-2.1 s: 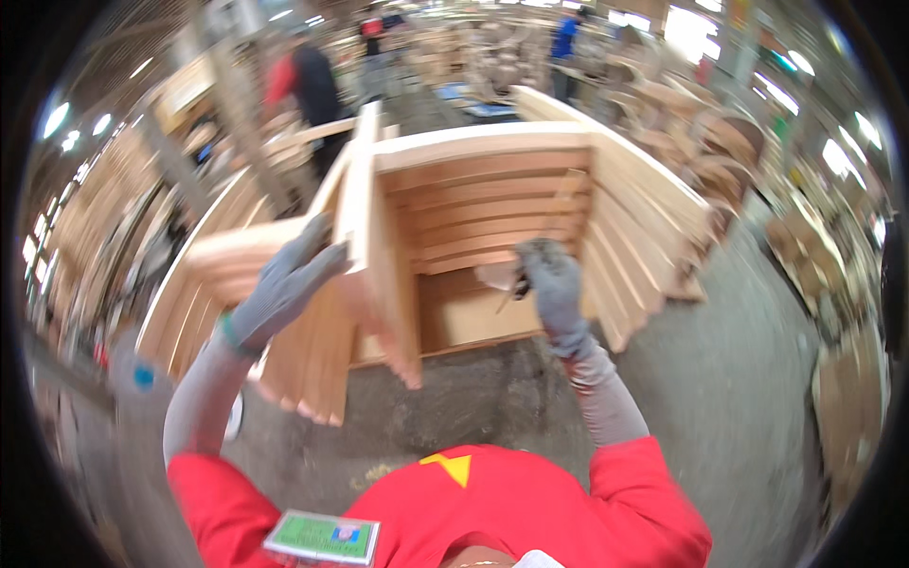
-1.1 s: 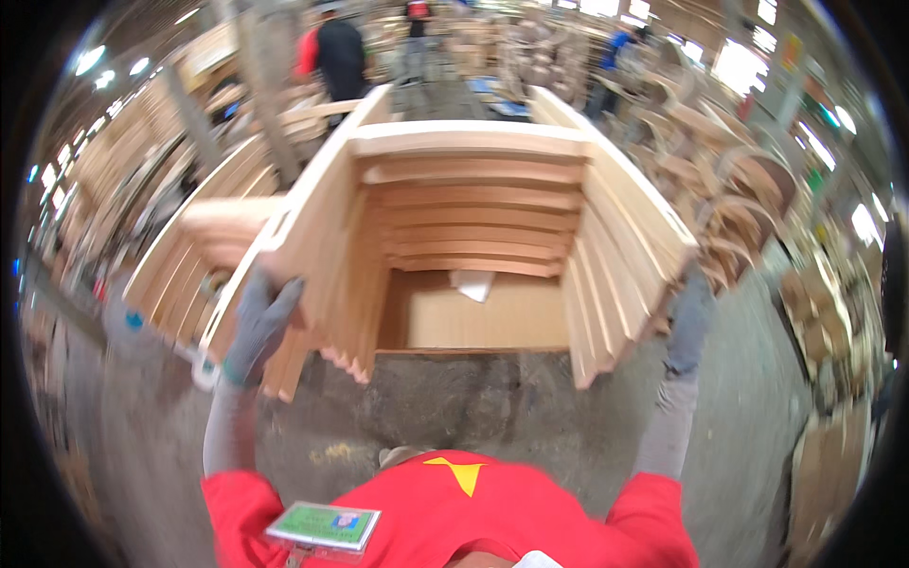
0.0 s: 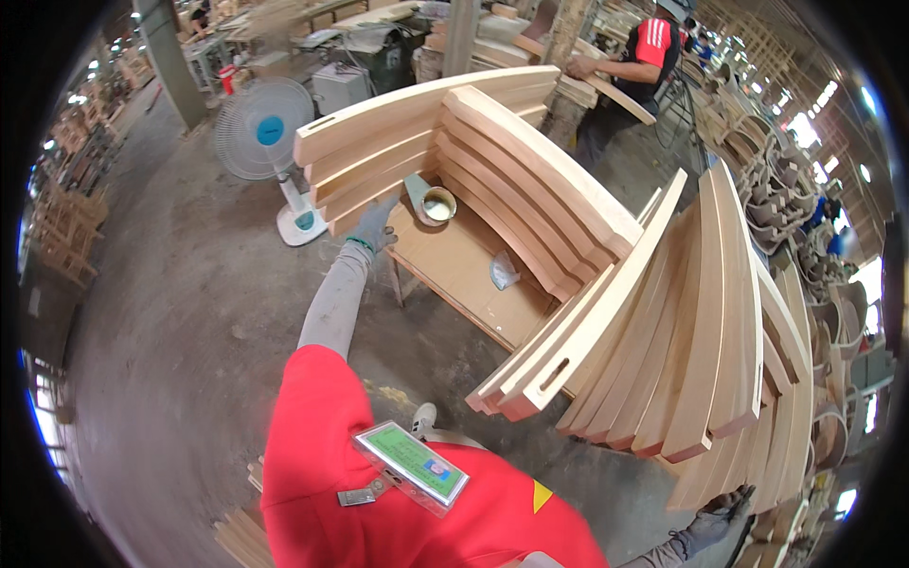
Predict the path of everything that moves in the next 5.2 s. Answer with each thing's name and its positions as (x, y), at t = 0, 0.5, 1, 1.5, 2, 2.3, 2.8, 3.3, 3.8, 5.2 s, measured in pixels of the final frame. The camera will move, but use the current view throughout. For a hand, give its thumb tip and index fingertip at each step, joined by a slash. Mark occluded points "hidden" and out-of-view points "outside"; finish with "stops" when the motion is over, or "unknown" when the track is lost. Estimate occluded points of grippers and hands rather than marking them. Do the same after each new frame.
glue cup with flat scraper: (436, 206) (438, 205) (349, 253) (239, 244) (255, 163) (280, 148) (253, 127) (231, 130) (238, 106) (227, 136)
thin wooden glue stick: (764, 486) (785, 488) (815, 489) (677, 404) hidden hidden hidden (277, 142) (243, 166) (352, 101)
H-shaped wooden chair frame: (547, 163) (547, 163) (547, 163) (547, 163) (543, 162) (555, 163) (571, 140) stops
left hand: (398, 194)/(381, 197) (421, 197)/(424, 203) (304, 227)/(372, 209) (212, 229)/(243, 197) (282, 188)/(278, 150) (273, 139)/(297, 130) (230, 129)/(254, 115) (247, 121)/(281, 122) (241, 119)/(276, 101) (241, 155)/(244, 140)
right hand: (739, 503)/(752, 484) (738, 531)/(742, 518) (790, 542)/(796, 527) (662, 416)/(669, 367) (590, 316)/(620, 315) (588, 298)/(615, 300) (658, 270)/(665, 249) (278, 147)/(273, 133) (246, 175)/(234, 158) (350, 91)/(355, 94)

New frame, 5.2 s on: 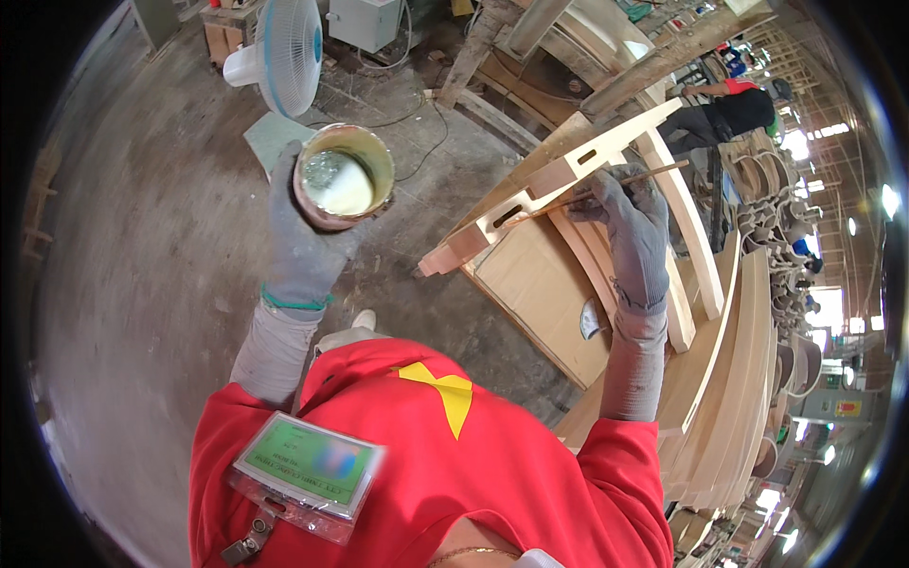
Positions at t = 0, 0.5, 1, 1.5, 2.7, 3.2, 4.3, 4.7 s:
glue cup with flat scraper: (342, 176) (320, 215) (301, 218) (295, 222) (324, 210) (515, 224) (670, 451) (659, 399)
thin wooden glue stick: (599, 190) (590, 185) (581, 187) (567, 188) (566, 187) (657, 322) (631, 529) (667, 509)
left hand: (341, 189)/(330, 144) (298, 224)/(312, 169) (342, 239)/(282, 182) (321, 238)/(260, 192) (270, 196)/(327, 163) (468, 153)/(531, 171) (675, 427)/(695, 410) (661, 399)/(667, 374)
right hand: (607, 179)/(597, 171) (591, 175)/(580, 169) (570, 181)/(566, 177) (537, 200)/(550, 190) (572, 176)/(564, 168) (671, 326)/(680, 317) (621, 531)/(636, 535) (673, 508)/(672, 505)

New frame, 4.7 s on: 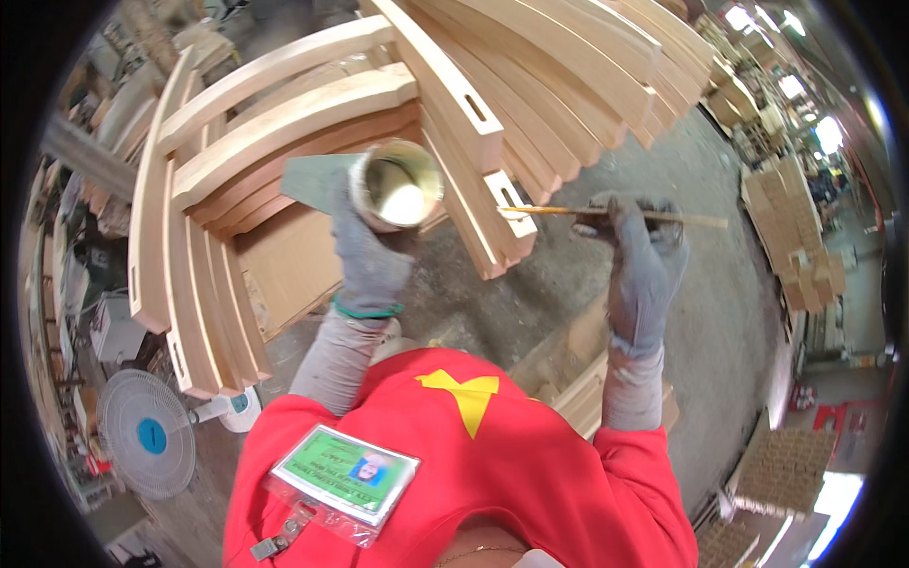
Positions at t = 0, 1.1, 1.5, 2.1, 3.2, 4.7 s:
glue cup with flat scraper: (396, 186) (338, 182) (337, 187) (322, 192) (233, 172) (432, 194)
thin wooden glue stick: (614, 214) (587, 179) (585, 181) (560, 183) (589, 264) (562, 232)
left hand: (378, 199)/(374, 160) (296, 172)/(323, 150) (298, 179)/(322, 156) (275, 188)/(303, 163) (204, 175)/(219, 153) (366, 164)/(413, 144)
right hand: (618, 206)/(615, 200) (568, 170)/(570, 173) (564, 174)/(567, 178) (535, 182)/(544, 183) (580, 280)/(576, 259) (522, 217)/(534, 200)

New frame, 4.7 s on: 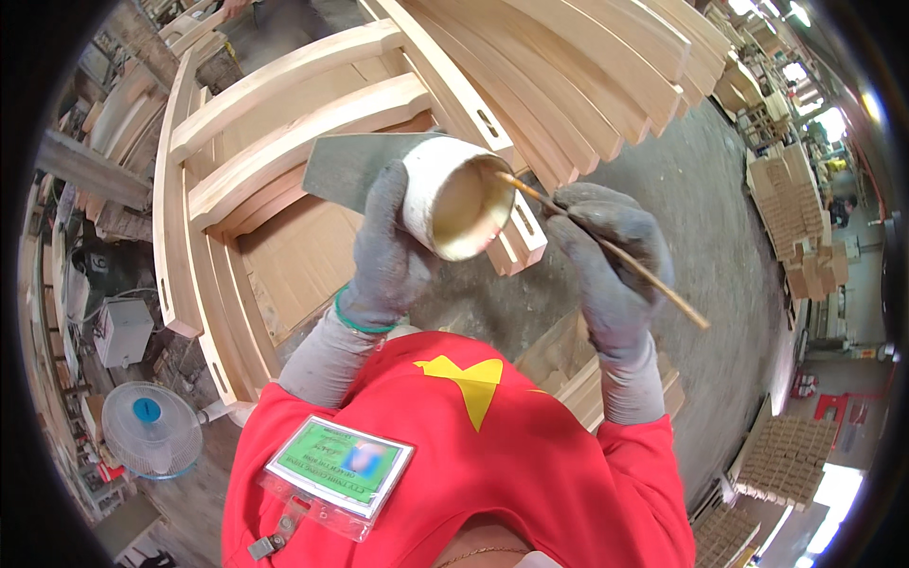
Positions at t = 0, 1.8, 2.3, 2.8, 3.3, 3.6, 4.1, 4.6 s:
glue cup with flat scraper: (457, 199) (357, 202) (342, 201) (324, 210) (313, 219) (319, 216) (323, 219) (349, 208)
thin wooden glue stick: (604, 247) (597, 226) (590, 206) (590, 205) (575, 203) (553, 189) (568, 198) (570, 262)
left hand: (384, 168)/(433, 143) (305, 203)/(324, 171) (289, 206)/(309, 175) (276, 218)/(293, 188) (264, 229)/(285, 197) (268, 225)/(286, 195) (275, 225)/(292, 194) (302, 214)/(312, 183)
right hand: (561, 230)/(575, 213) (574, 219)/(581, 230) (567, 196)/(574, 210) (563, 197)/(573, 205) (546, 207)/(557, 209) (532, 188)/(544, 194) (543, 199)/(551, 201) (553, 253)/(555, 246)

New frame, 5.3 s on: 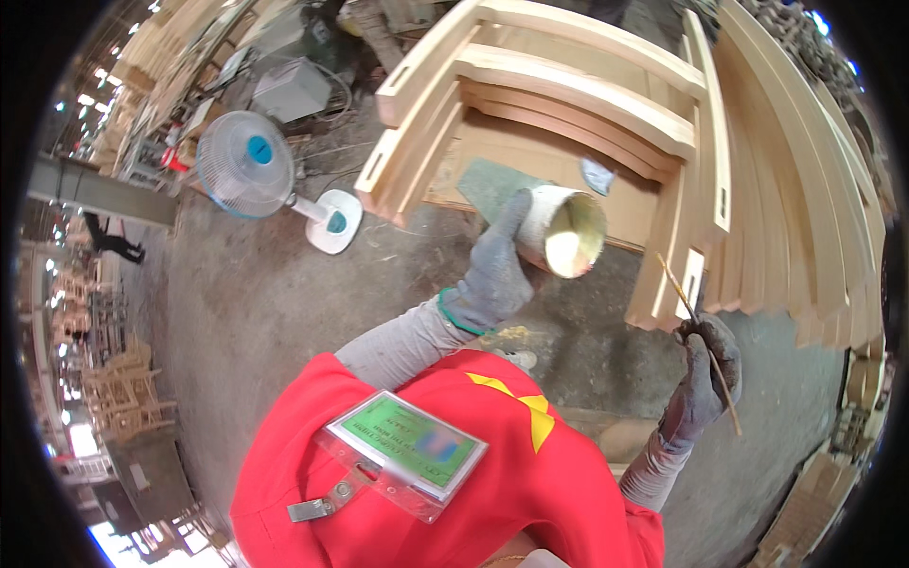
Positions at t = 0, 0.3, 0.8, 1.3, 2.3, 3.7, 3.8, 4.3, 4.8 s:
glue cup with flat scraper: (561, 231) (499, 193) (283, 118) (277, 129) (268, 263) (262, 272) (263, 271) (259, 264) (269, 225)
thin wooden glue stick: (702, 341) (608, 255) (352, 168) (358, 147) (379, 118) (374, 128) (368, 132) (368, 130) (452, 69)
left hand: (526, 205)/(561, 189) (441, 164)/(495, 150) (248, 148)/(266, 104) (243, 175)/(252, 128) (292, 256)/(250, 255) (286, 260)/(248, 265) (286, 258)/(249, 263) (284, 250)/(245, 256) (302, 216)/(252, 203)
right hand: (689, 338)/(699, 328) (579, 233)/(587, 212) (352, 190)/(344, 168) (353, 167)/(351, 138) (367, 123)/(374, 122) (367, 146)/(374, 139) (361, 161)/(365, 154) (360, 156)/(366, 150) (442, 85)/(435, 75)

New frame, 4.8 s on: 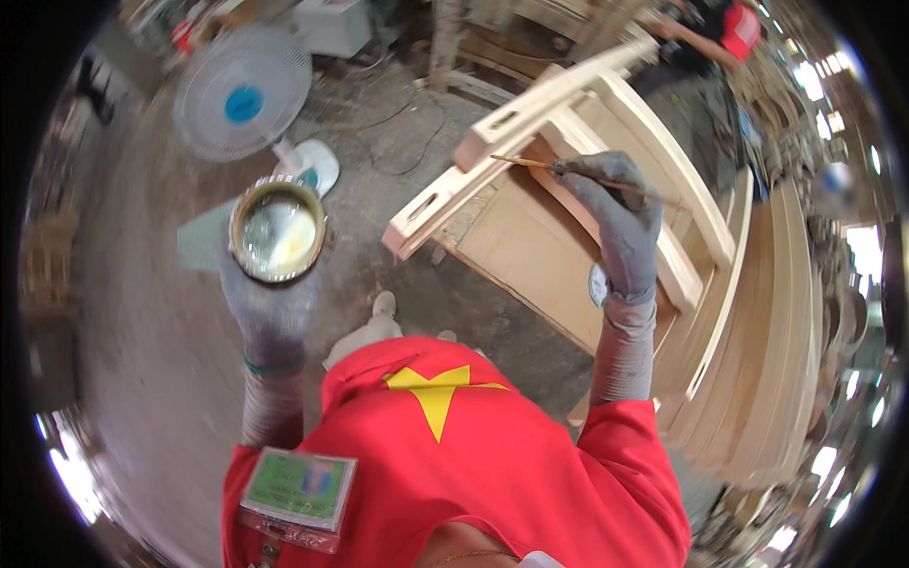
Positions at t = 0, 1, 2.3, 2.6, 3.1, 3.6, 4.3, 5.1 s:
glue cup with flat scraper: (277, 230) (585, 275) (434, 294) (520, 384) (520, 427) (530, 421) (523, 409) (514, 415)
thin wooden glue stick: (589, 177) (624, 482) (617, 438) (621, 434) (611, 423) stops
left hand: (322, 235)/(265, 190) (580, 241)/(608, 257) (417, 257)/(461, 270) (519, 360)/(549, 367) (516, 403)/(540, 409) (524, 395)/(549, 405) (499, 385)/(542, 385) (484, 388)/(533, 391)
right hand: (569, 185)/(568, 170) (645, 464)/(663, 437) (606, 403)/(618, 411) (604, 404)/(621, 409) (602, 396)/(620, 402) stops

